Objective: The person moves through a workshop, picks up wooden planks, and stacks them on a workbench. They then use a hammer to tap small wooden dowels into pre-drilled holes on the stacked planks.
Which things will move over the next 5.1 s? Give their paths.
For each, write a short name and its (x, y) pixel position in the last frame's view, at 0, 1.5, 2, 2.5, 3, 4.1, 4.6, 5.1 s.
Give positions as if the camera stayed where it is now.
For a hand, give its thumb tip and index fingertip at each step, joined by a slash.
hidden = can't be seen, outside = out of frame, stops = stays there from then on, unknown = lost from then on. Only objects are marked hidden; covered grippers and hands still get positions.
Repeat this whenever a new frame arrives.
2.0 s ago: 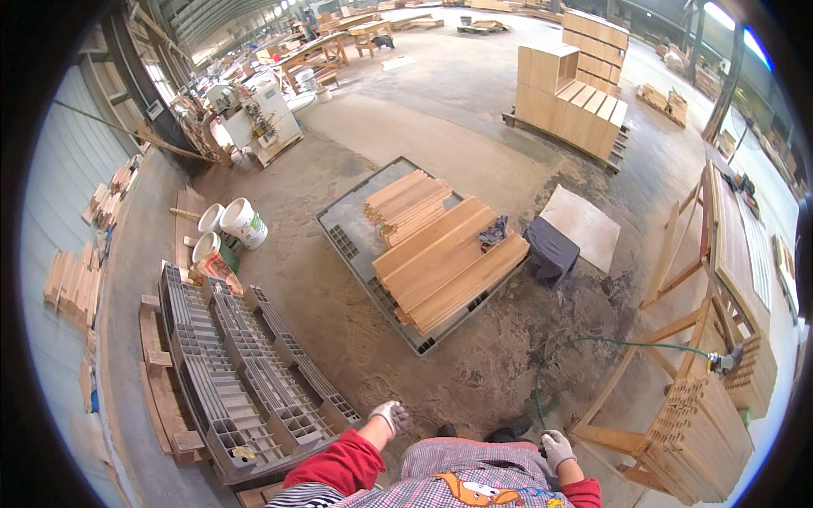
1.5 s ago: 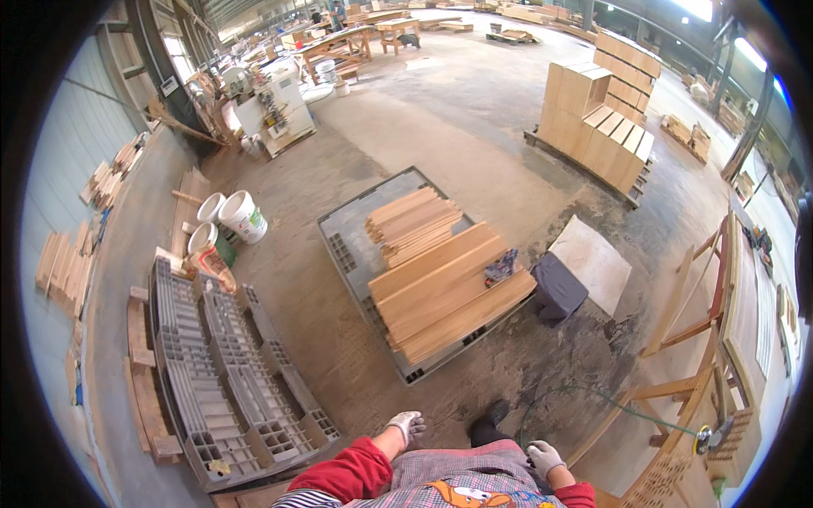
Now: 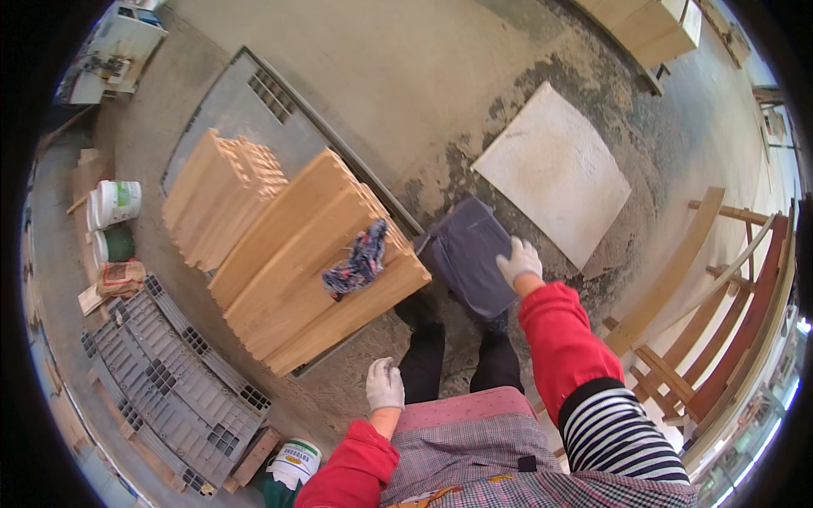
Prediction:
blue floral rag: (358, 260) (358, 260) (350, 234) (354, 234) (350, 235) stops
stool draped in gray cloth: (470, 255) (542, 222) (535, 228) stops
left hand: (395, 371)/(390, 360) (347, 329)/(330, 319) (333, 249)/(321, 242) (340, 253)/(326, 246) (335, 254)/(322, 249) stops
right hand: (500, 258)/(518, 237) (570, 204)/(578, 198) (439, 241)/(434, 232) (406, 260)/(414, 250) (417, 262)/(417, 253) (415, 265)/(414, 257) (412, 264)/(412, 253) (408, 263)/(408, 249)

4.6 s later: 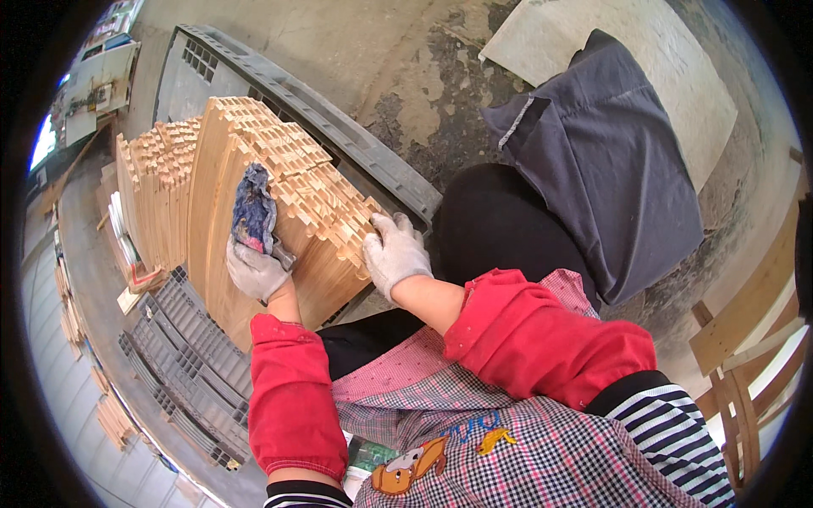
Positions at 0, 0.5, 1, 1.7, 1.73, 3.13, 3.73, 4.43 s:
right hand: (372, 238)/(378, 217) (358, 240)/(366, 212) (355, 247)/(359, 224) (356, 250)/(353, 230) (356, 250)/(353, 230) (347, 250)/(340, 233) (356, 205)/(348, 190) (367, 178)/(356, 167)

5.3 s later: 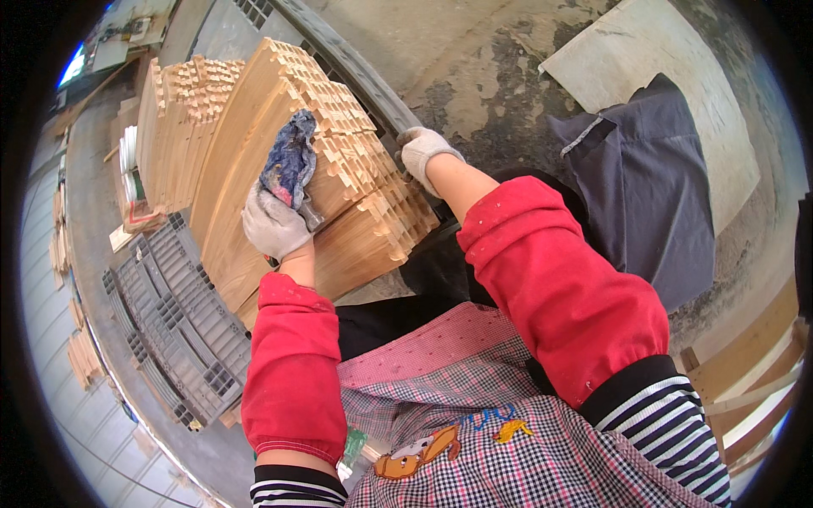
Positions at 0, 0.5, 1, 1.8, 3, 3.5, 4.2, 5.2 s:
right hand: (404, 156)/(397, 143) (402, 159)/(393, 159) (401, 157)/(392, 152) (389, 160)/(377, 154) (369, 172)/(364, 159) (369, 171)/(361, 155) (378, 169)/(353, 153) (373, 171)/(348, 153)

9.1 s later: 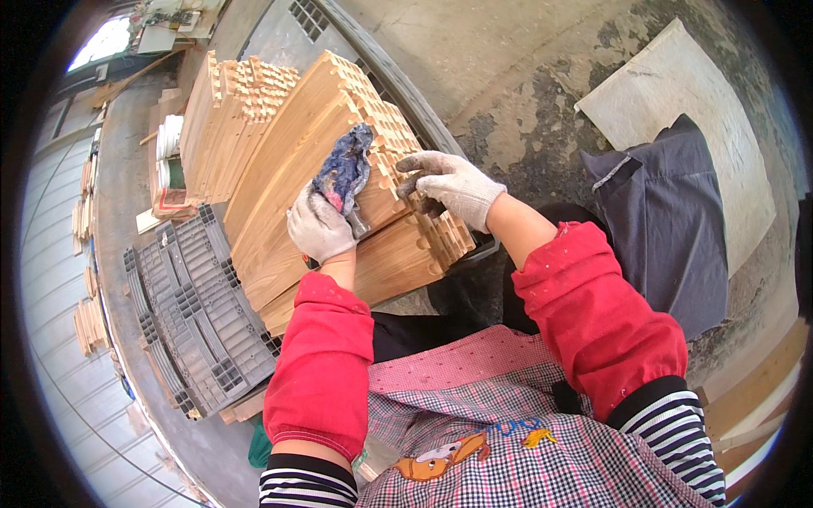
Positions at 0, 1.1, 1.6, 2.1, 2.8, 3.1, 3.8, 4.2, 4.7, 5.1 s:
blue floral rag: (343, 170) (341, 171) (338, 172) (338, 171) (338, 170) (338, 171) (338, 169) (337, 171) (331, 170) (318, 175)
left hand: (319, 196)/(310, 185) (317, 197)/(308, 187) (315, 201)/(306, 189) (316, 200)/(305, 189) (315, 198)/(304, 188) (316, 199)/(305, 187) (316, 197)/(305, 186) (316, 198)/(304, 187) (298, 195)/(301, 189) (278, 196)/(294, 183)
right hand: (420, 187)/(401, 171) (431, 152)/(426, 134) (429, 154)/(423, 138) (433, 155)/(422, 135) (423, 154)/(411, 132) (420, 156)/(408, 134) (411, 150)/(396, 127) (408, 154)/(392, 131) (406, 150)/(394, 126) (403, 153)/(387, 132)

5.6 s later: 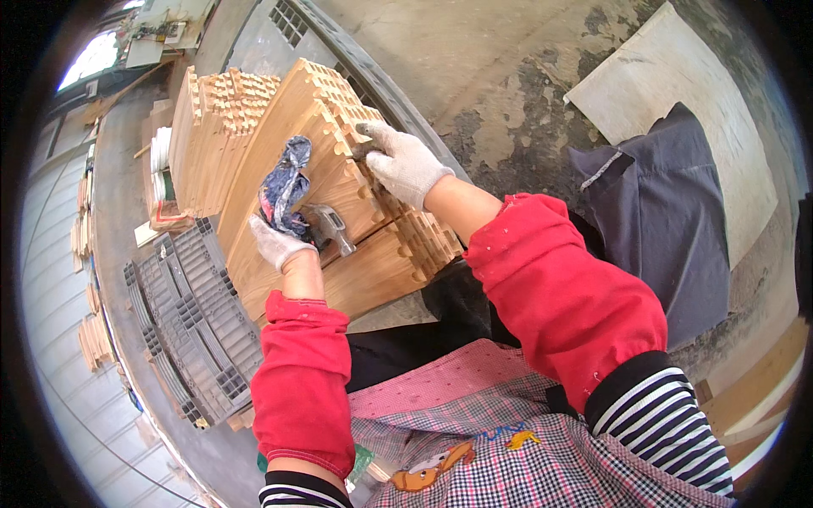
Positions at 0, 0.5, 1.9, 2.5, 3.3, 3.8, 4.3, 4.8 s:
blue floral rag: (285, 188) (296, 171) (291, 178) (290, 174) (295, 164) stops
left hand: (249, 215)/(263, 198) (272, 193)/(285, 193) (270, 202)/(276, 200) (270, 199)/(275, 196) (277, 189)/(283, 192) (278, 189)/(285, 193) (281, 184)/(287, 190) (278, 187)/(281, 190)
right hand: (372, 155)/(359, 133) (370, 152)/(355, 127) (383, 99)/(381, 85) (415, 76)/(410, 67) (433, 229)/(444, 217) (440, 227)/(442, 206) (447, 216)/(440, 205) (437, 222)/(434, 209)

